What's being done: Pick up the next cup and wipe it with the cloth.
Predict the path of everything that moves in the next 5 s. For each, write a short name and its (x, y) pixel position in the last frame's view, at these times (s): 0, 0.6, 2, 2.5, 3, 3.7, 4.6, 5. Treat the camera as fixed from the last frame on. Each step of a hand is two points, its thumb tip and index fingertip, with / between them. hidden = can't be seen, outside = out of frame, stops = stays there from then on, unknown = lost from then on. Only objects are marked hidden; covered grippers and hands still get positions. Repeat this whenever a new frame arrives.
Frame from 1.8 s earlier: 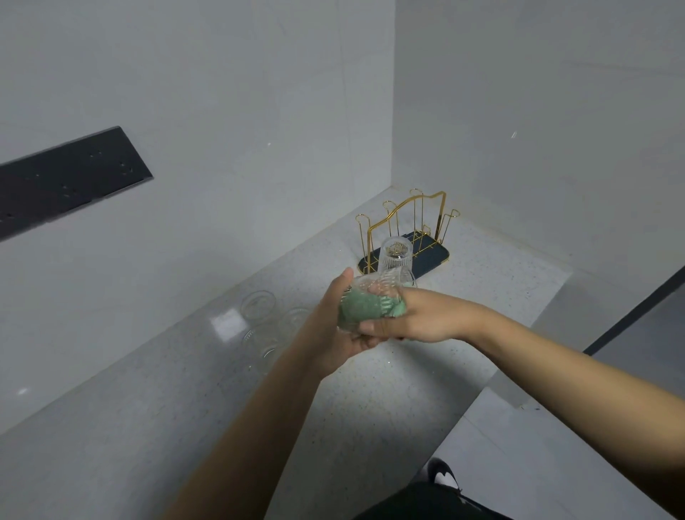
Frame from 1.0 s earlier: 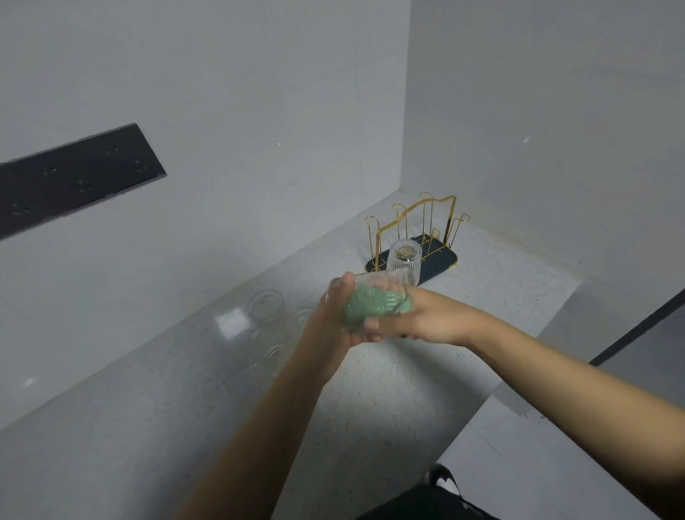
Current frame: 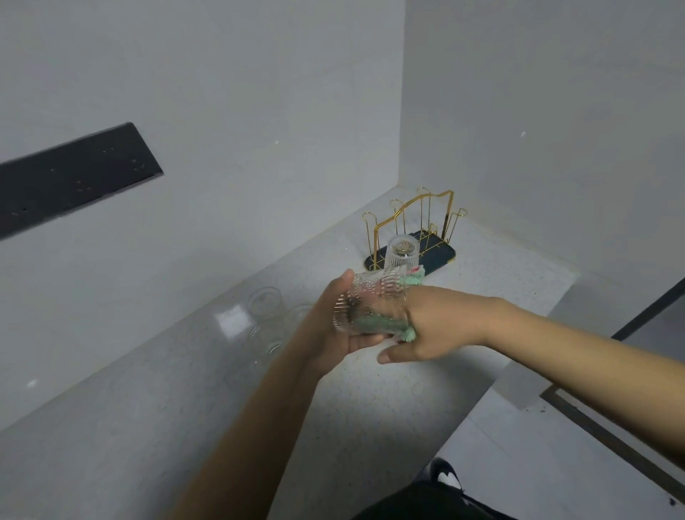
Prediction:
green and pink cloth: (385, 319) (395, 292) (390, 273) (394, 274) (393, 299) (405, 275) (463, 243) (475, 221)
clear ribbed glass cup: (371, 303) (368, 304) (351, 287) (384, 322) (380, 319) (381, 284) (438, 251) (453, 231)
left hand: (353, 275)/(389, 293) (357, 275)/(392, 288) (374, 270)/(383, 265) (399, 298)/(402, 284) (382, 283)/(415, 298) (398, 292)/(375, 280) (460, 264)/(428, 249) (484, 243)/(441, 222)
right hand: (375, 351)/(362, 322) (386, 323)/(377, 300) (400, 253)/(384, 240) (402, 245)/(375, 242) (402, 247)/(416, 287) (419, 228)/(420, 264) (483, 200)/(489, 228) (490, 179)/(495, 206)

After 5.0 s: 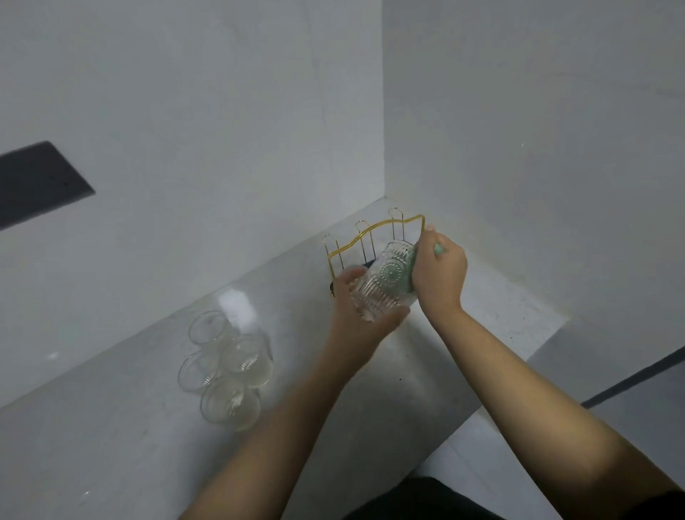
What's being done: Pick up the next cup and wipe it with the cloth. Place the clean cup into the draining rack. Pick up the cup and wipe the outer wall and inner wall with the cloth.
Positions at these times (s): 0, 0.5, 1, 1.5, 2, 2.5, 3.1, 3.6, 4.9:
green and pink cloth: (407, 274) (390, 239) (380, 231) (374, 232) (372, 235) (373, 237) (334, 285) (301, 333) hidden
clear ribbed glass cup: (384, 282) (367, 247) (329, 197) (329, 228) (330, 238) (330, 238) (316, 247) stops
clear ribbed glass cup: (248, 359) (248, 359) (248, 359) (248, 359) (248, 359) (248, 359) (248, 359) (248, 359) (274, 332)
left hand: (410, 304)/(372, 270) (386, 272)/(345, 247) (333, 196)/(309, 189) (342, 228)/(316, 211) (348, 239)/(322, 225) (346, 235)/(320, 227) (290, 305)/(266, 297) (265, 365)/(246, 326) (276, 285)/(303, 281)
right hand: (430, 224)/(428, 260) (408, 200)/(395, 227) (397, 184)/(385, 204) (391, 190)/(378, 203) (387, 194)/(374, 206) (388, 195)/(375, 211) (346, 241)/(332, 257) (320, 282)/(304, 295) (282, 323)/(286, 281)

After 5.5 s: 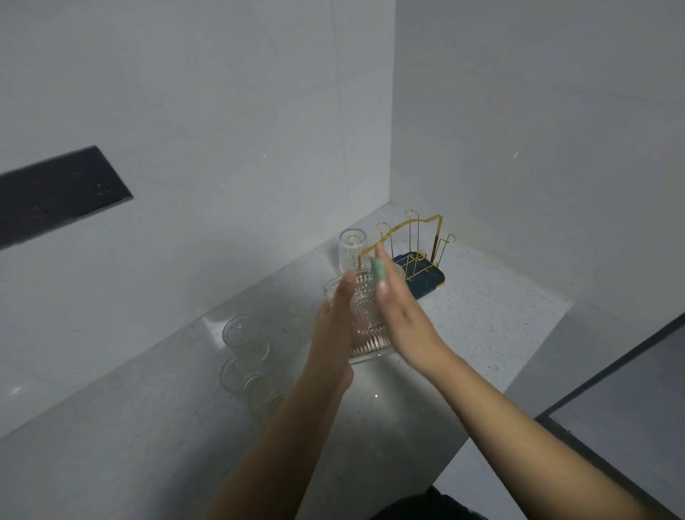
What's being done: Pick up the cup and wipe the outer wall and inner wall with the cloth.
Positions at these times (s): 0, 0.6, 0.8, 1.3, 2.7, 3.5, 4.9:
green and pink cloth: (380, 274) (388, 279) (395, 274) (400, 280) (387, 266) (390, 262) (388, 325)
clear ribbed glass cup: (362, 315) (361, 305) (358, 305) (366, 293) (358, 289) (366, 284) (372, 334)
left hand: (357, 271)/(379, 270) (340, 262)/(371, 266) (379, 270)/(376, 266) (379, 267)/(366, 271) (375, 269)/(380, 261) (370, 268)/(365, 253) (383, 292)/(420, 314)
right hand: (374, 279)/(374, 243) (379, 284)/(386, 248) (379, 284)/(384, 247) (397, 280)/(403, 242) (389, 261)/(389, 230) (394, 258)/(395, 230) (392, 350)/(382, 348)

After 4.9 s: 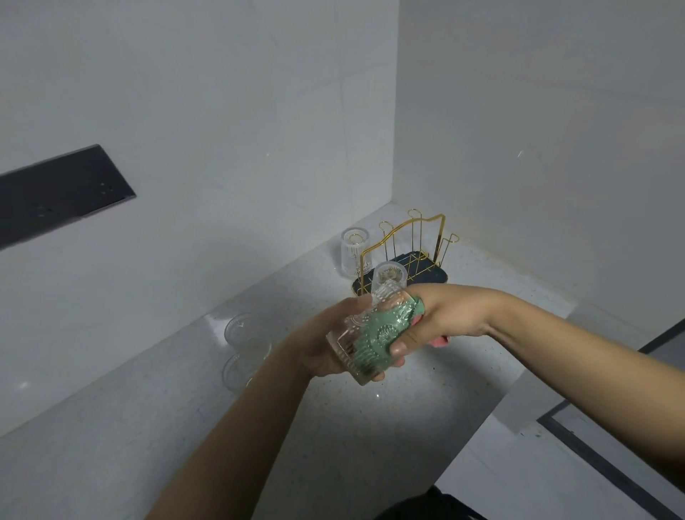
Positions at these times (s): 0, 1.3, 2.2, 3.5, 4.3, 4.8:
green and pink cloth: (390, 325) (391, 317) (388, 320) (398, 310) (392, 308) (395, 319)
clear ribbed glass cup: (372, 335) (376, 310) (380, 312) (392, 305) (387, 307) (377, 324)
left hand: (384, 292)/(421, 314) (366, 293)/(362, 284) (363, 285)/(372, 288) (378, 276)/(384, 282) (375, 283)/(386, 292) (367, 287)/(390, 308)
right hand: (393, 350)/(383, 349) (373, 310)/(359, 310) (368, 310)/(361, 315) (381, 308)/(369, 301) (377, 322)/(380, 312) (400, 355)/(398, 342)

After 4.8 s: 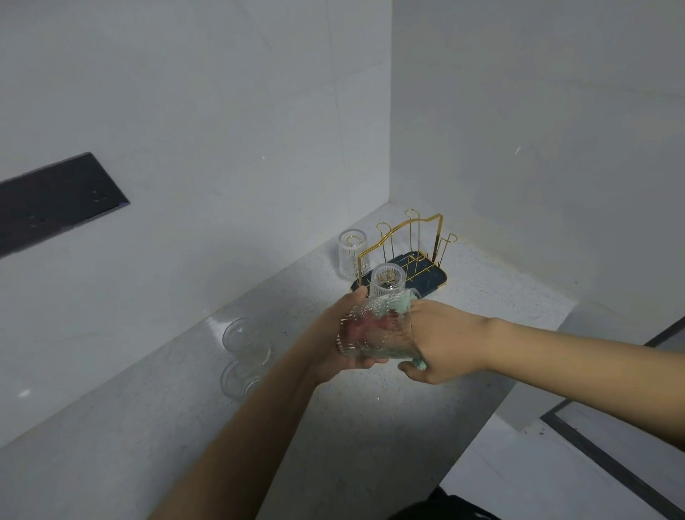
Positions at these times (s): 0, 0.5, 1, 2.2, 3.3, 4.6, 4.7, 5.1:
green and pink cloth: (394, 323) (385, 318) (405, 269) (394, 280) (415, 278) (414, 267) (413, 269) (439, 253)
clear ribbed glass cup: (376, 328) (379, 321) (369, 328) (376, 311) (388, 301) (389, 289) (385, 284) (409, 274)
left hand: (365, 291)/(388, 312) (368, 291)/(377, 307) (378, 317)/(393, 306) (395, 296)/(390, 282) (370, 285)/(404, 295) (390, 280)/(394, 287) (408, 297)/(374, 283) (434, 289)/(393, 269)
right hand: (399, 360)/(397, 346) (379, 348)/(375, 332) (385, 279)/(398, 270) (416, 257)/(392, 244) (427, 237)/(420, 278) (427, 224)/(420, 265) (429, 223)/(419, 265) (455, 213)/(439, 249)

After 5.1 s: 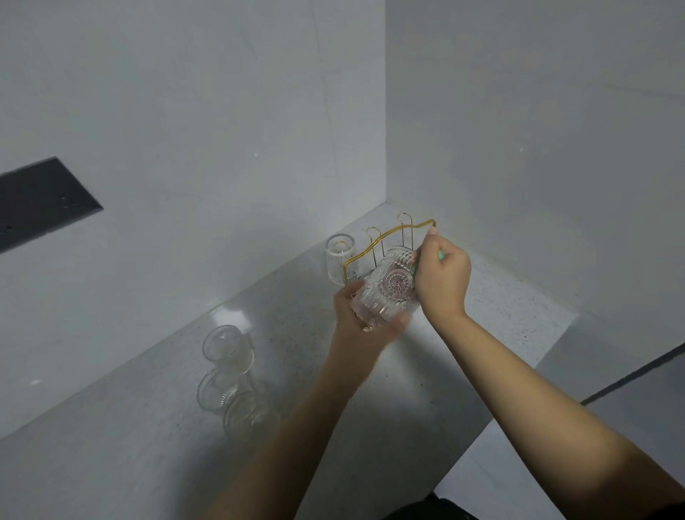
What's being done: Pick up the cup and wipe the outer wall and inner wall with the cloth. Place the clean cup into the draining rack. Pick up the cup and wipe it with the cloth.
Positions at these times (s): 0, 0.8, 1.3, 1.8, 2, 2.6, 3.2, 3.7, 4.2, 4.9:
green and pink cloth: (418, 270) (428, 216) (427, 233) (428, 237) (428, 237) (362, 285) (301, 369) (304, 391) (295, 362) (322, 312)
clear ribbed glass cup: (387, 289) (390, 217) (374, 226) (376, 240) stops
clear ribbed glass cup: (249, 417) (249, 417) (249, 417) (249, 417) (249, 417) (249, 417) (249, 417) (248, 410) (270, 389) (302, 356)
left hand: (409, 311)/(370, 284) (398, 211)/(368, 204) (389, 213)/(362, 202) (395, 231)/(363, 218) (393, 224)/(362, 217) (324, 268)/(308, 269) (278, 382)/(247, 366) (267, 438)/(246, 383) (276, 397)/(257, 347) (307, 315)/(327, 306)
right hand: (435, 228)/(419, 265) (447, 184)/(426, 202) (445, 194)/(424, 208) (447, 200)/(426, 213) (446, 199)/(425, 211) (353, 244)/(351, 259) (304, 344)/(296, 352) (305, 363)/(298, 372) (302, 337)/(279, 333) (320, 307)/(320, 278)

